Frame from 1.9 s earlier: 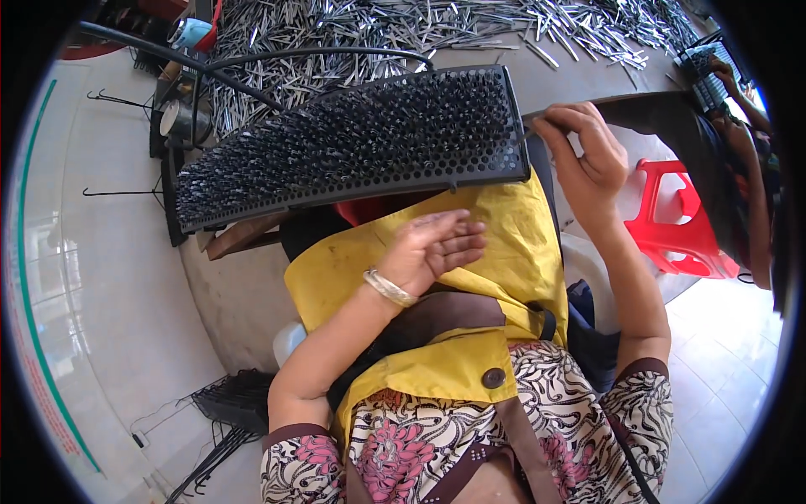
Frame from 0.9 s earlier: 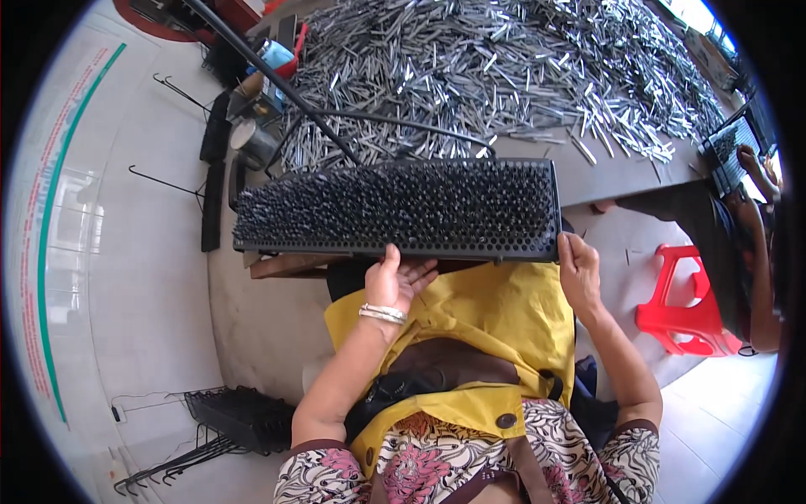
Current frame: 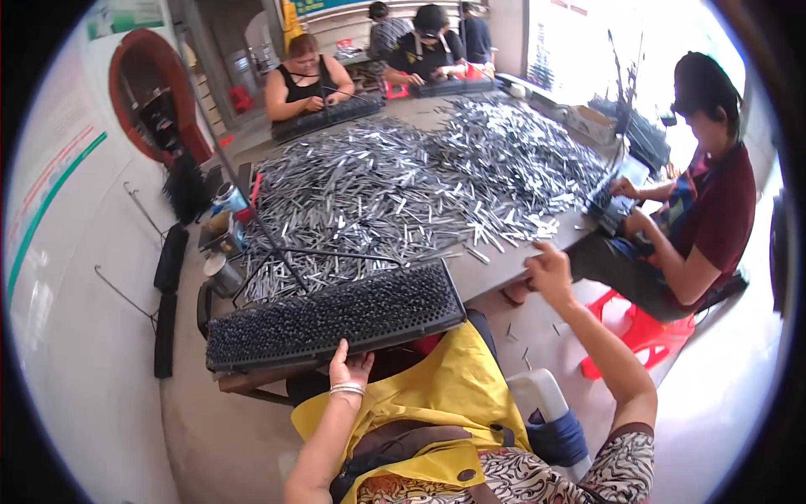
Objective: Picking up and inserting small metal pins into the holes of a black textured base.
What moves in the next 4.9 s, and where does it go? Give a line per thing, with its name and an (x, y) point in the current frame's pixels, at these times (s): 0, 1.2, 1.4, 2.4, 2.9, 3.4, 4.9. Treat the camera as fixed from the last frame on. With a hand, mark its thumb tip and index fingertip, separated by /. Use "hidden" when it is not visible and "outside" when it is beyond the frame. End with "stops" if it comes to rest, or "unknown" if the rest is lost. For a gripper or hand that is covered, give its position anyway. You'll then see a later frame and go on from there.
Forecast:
bunch of metal pins: hidden hidden hidden hidden hidden (312, 209) (346, 193)
left hand: (343, 340)/(348, 338) (364, 323)/(365, 314) (360, 274)/(359, 268) (339, 228)/(323, 230) (331, 232)/(314, 228) (316, 225)/(302, 220) (349, 177)/(352, 187)
right hand: (528, 263)/(530, 247) (467, 390)/(460, 374) (468, 397)/(463, 383) (495, 380)/(491, 360) (494, 379)/(494, 363) (493, 373)/(492, 358) (487, 375)/(484, 359)

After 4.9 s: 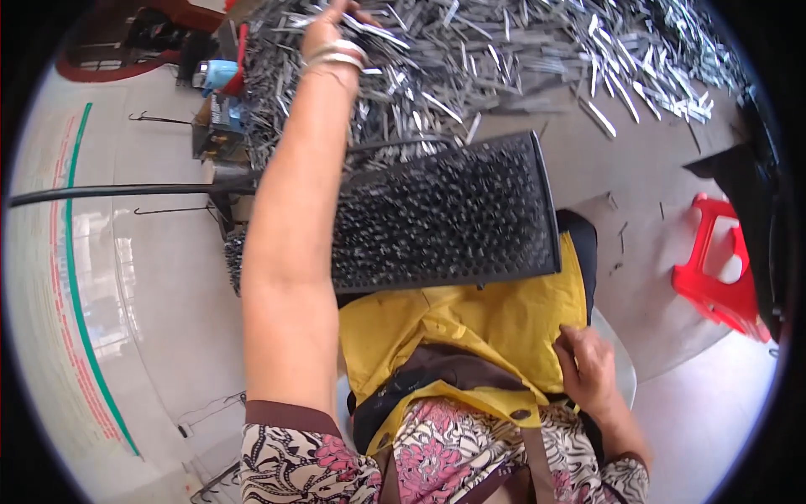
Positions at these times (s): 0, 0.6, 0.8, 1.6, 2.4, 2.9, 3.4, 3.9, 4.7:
bunch of metal pins: (346, 23) (373, 182) (405, 327) (417, 379) (439, 364) (433, 363) (435, 367) (450, 376) (463, 371)
metal pin: hidden hidden hidden (446, 365) (518, 265) hidden hidden hidden hidden
left hand: outside/(354, 10) (383, 133)/(408, 149) (435, 336)/(435, 312) (444, 394)/(445, 377) (465, 373)/(464, 361) (456, 373)/(457, 359) (460, 379)/(462, 364) (473, 391)/(475, 375) (484, 386)/(487, 369)
right hand: (560, 352)/(565, 334) (578, 316)/(583, 303) (550, 340)/(553, 315) (460, 380)/(462, 371) (536, 261)/(539, 249) (489, 223)/(482, 216) (483, 267)/(491, 243) (527, 301)/(524, 291) (490, 210)/(504, 198)

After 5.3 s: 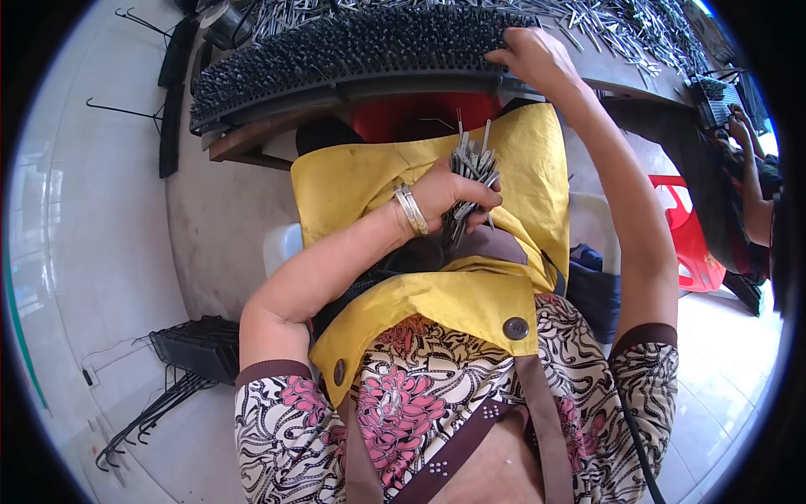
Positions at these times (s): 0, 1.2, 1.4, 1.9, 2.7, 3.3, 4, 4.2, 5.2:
bunch of metal pins: (469, 184) (472, 187) (471, 188) (470, 189) (475, 195) (452, 170) (437, 164) (428, 158) (416, 145)
metal pin: hidden hidden hidden hidden hidden hidden (474, 172) (469, 164) (447, 152)
left hand: (495, 203)/(492, 190) (499, 209)/(499, 200) (498, 210)/(495, 197) (497, 208)/(497, 195) (501, 210)/(497, 198) (479, 174)/(478, 171) (460, 148)/(460, 146) (445, 137)/(448, 141) (430, 116)/(434, 120)
right hand: (492, 56)/(512, 53) (509, 44)/(508, 37) (506, 43)/(507, 39) (485, 100)/(487, 86) (549, 52)/(553, 59) (514, 58)/(516, 47) (487, 175)/(484, 165) (489, 151)/(483, 147) (468, 155)/(460, 160)

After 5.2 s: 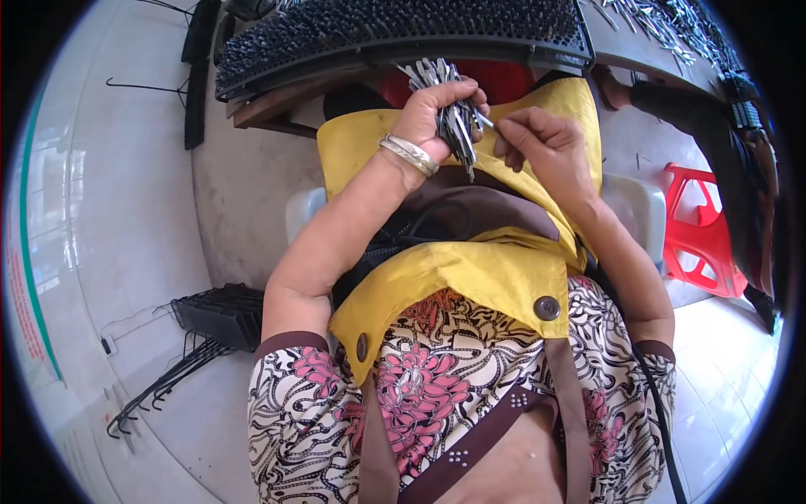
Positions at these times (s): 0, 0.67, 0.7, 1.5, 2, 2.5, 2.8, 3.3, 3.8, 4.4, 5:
bunch of metal pins: (451, 111) (457, 105) (457, 104) (455, 106) (468, 136) (475, 143) (478, 144) (435, 123) (419, 152) (445, 142) (454, 130)
metal pin: hidden hidden hidden hidden hidden (506, 143) (513, 145) (471, 111) (488, 135) (506, 162) (501, 115)
left hand: (466, 82)/(470, 87) (471, 81)/(470, 80) (473, 80)/(471, 80) (473, 93)/(464, 94) (492, 120)/(482, 123) (499, 131)/(496, 129) (506, 135)/(501, 132) (457, 99)/(455, 99) (442, 137)/(439, 134) (476, 138)/(470, 130) (484, 133)/(477, 131)
right hand: (505, 124)/(496, 129) (469, 141)/(466, 147) (469, 140)/(468, 148) (468, 149)/(488, 145) (489, 149)/(496, 150) (508, 149)/(509, 141) (519, 153)/(516, 144) (527, 155)/(523, 154) (500, 187)/(493, 175) (508, 161)/(506, 158) (503, 126)/(503, 125)

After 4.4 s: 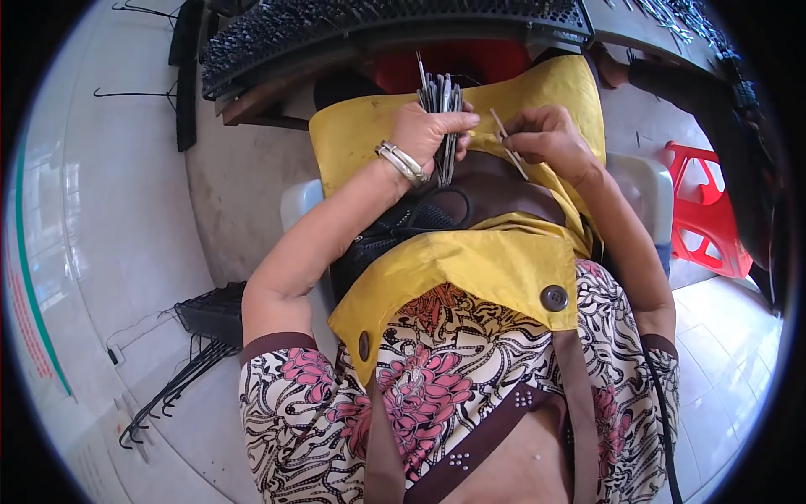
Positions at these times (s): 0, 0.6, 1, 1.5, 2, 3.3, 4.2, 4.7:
bunch of metal pins: (443, 123) (451, 110) (466, 126) (453, 115) (473, 153) (481, 85) (468, 164) (452, 110)
metal pin: (508, 142) (501, 93) (528, 95) (566, 99) (594, 43) hidden hidden hidden
metal pin: hidden hidden hidden hidden hidden (526, 50) (613, 37) outside
left hand: (475, 118)/(469, 110) (484, 113)/(476, 111) (489, 146)/(481, 146) (482, 107)/(480, 112) (501, 145)/(499, 147) (522, 84)/(519, 82) (457, 173)/(461, 167) (472, 137)/(467, 126)
right hand: (509, 141)/(507, 138) (503, 105)/(503, 104) (493, 148)/(495, 136) (561, 71)/(552, 91) (605, 30)/(604, 28) (526, 63)/(522, 59) (629, 33)/(626, 24) (600, 1)/outside

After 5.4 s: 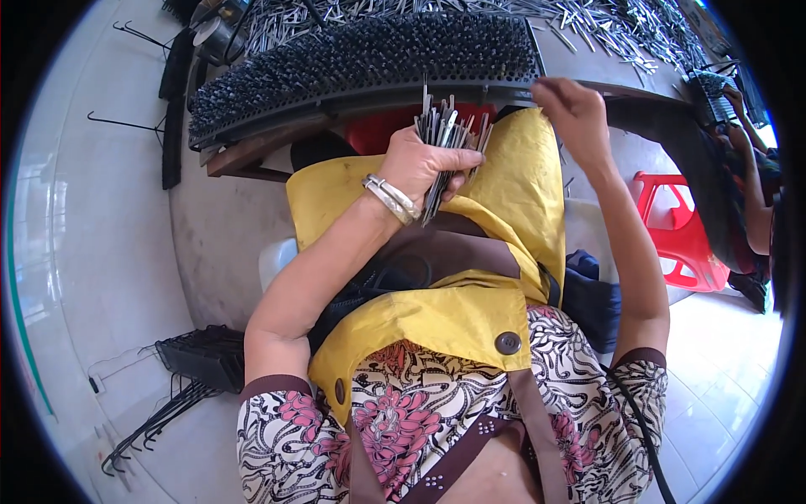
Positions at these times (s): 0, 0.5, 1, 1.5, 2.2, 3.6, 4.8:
bunch of metal pins: (442, 156) (445, 161) (447, 164) (447, 161) (452, 162) (455, 170) (460, 183)
left hand: (478, 159)/(466, 152) (482, 164)/(468, 159) (486, 168)/(470, 164) (484, 165)/(471, 163) (487, 157)/(482, 157) (491, 169)/(484, 158) (491, 195)/(488, 181)
right hand: (534, 89)/(535, 83) (549, 90)/(548, 81) (537, 59)/(537, 49) (529, 52)/(529, 47) (499, 125)/(497, 120) (543, 97)/(536, 94) (487, 128)/(485, 133)

